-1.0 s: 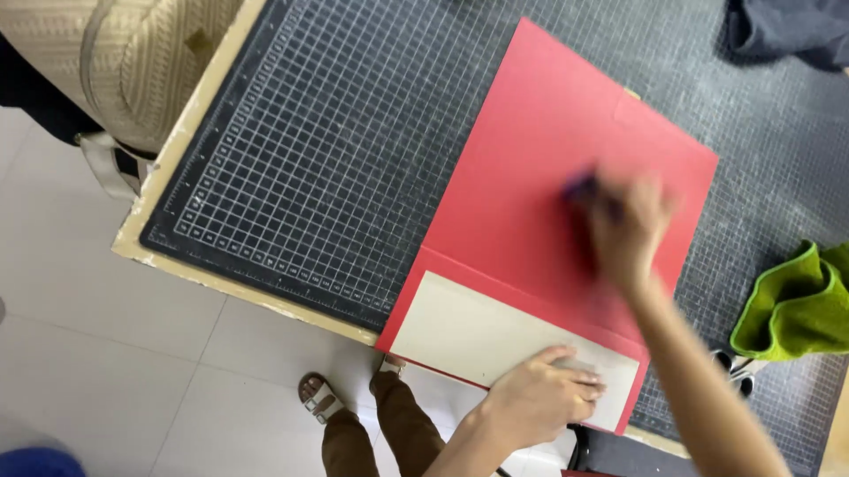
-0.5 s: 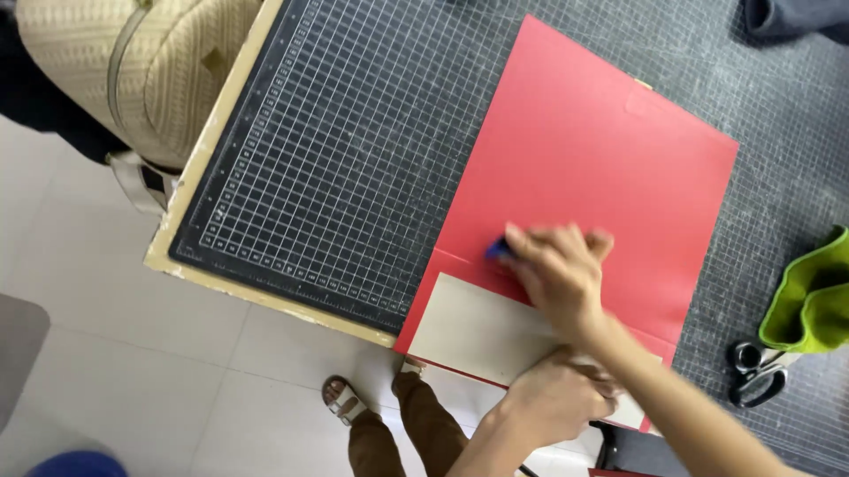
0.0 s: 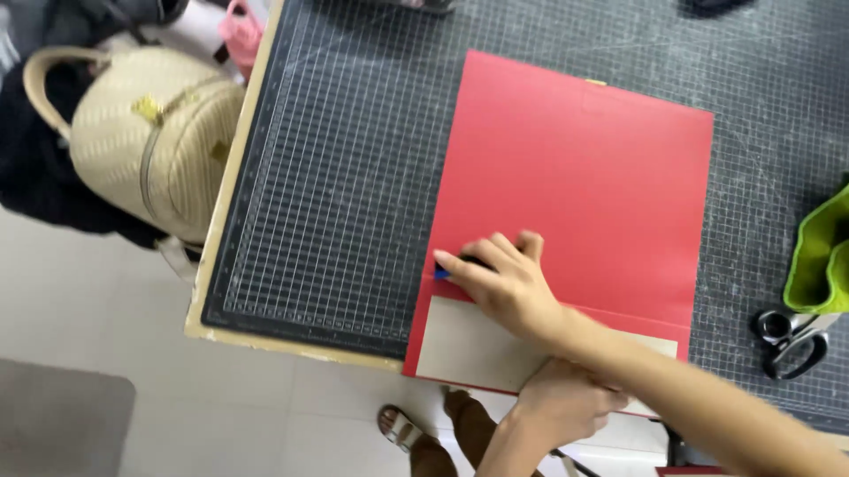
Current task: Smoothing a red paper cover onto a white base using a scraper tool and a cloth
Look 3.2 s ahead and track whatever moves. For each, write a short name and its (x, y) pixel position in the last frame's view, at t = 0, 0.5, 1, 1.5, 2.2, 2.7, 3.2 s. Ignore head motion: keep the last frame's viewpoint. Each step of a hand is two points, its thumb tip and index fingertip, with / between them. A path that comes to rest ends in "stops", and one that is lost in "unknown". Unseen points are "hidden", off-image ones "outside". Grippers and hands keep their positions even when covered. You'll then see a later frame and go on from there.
small blue scraper tool: (451, 269) (457, 123) (597, 81) (594, 95) (602, 95) (613, 99) (583, 99)
right hand: (458, 253)/(436, 246) (482, 124)/(459, 99) (585, 96)/(595, 65) (584, 103)/(594, 74) (590, 103)/(598, 79) (603, 109)/(610, 82) (573, 99)/(579, 81)

